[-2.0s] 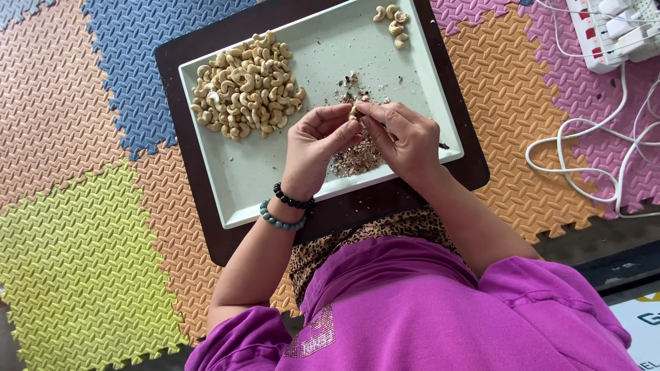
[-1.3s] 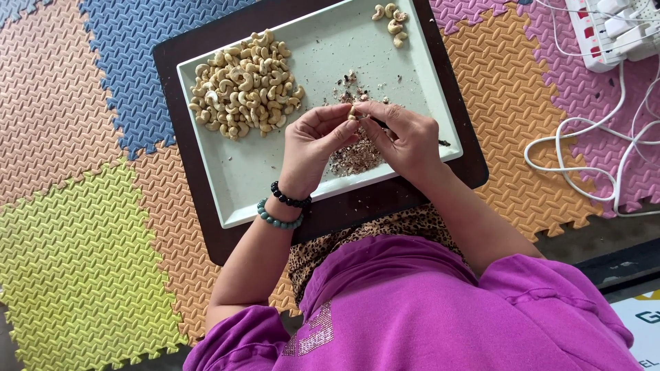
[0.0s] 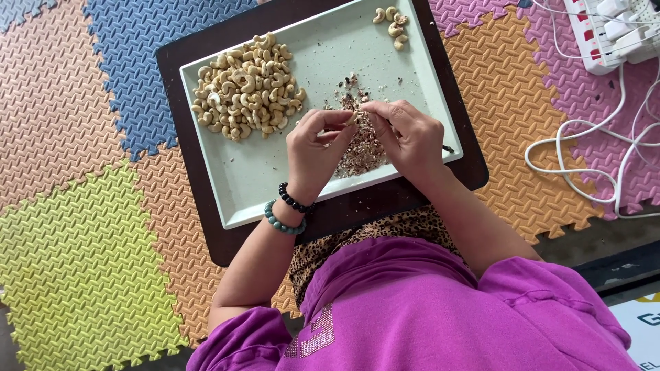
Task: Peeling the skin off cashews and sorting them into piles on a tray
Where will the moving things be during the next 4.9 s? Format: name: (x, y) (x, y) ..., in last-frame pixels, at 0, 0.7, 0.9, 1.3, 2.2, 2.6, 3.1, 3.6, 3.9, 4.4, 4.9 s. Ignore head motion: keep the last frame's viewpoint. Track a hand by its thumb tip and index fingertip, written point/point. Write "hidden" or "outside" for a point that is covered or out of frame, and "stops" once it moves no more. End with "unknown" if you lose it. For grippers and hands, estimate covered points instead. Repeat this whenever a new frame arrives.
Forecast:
small black-handled knife: (407, 131) (421, 133) (425, 132) (427, 129) (411, 131) (412, 133) (407, 128) stops
cashew nut: (399, 42) (399, 42) (402, 36) (392, 54) (360, 114) (359, 114) (355, 114) (355, 119) stops
left hand: (354, 124)/(348, 115) (381, 43)/(393, 39) (398, 47)/(396, 41) (371, 72)/(371, 70) (353, 125)/(353, 107) (352, 126)/(353, 111) (348, 119)/(349, 105) (345, 119)/(351, 110) (348, 122)/(352, 114) (352, 125)/(352, 107) (346, 120)/(346, 112)
right hand: (371, 115)/(366, 108) (383, 119)/(381, 108) (387, 121)/(385, 107) (394, 114)/(391, 101) (370, 124)/(366, 109) (373, 127)/(362, 113) (370, 121)/(363, 113) (367, 124)/(361, 119) stops

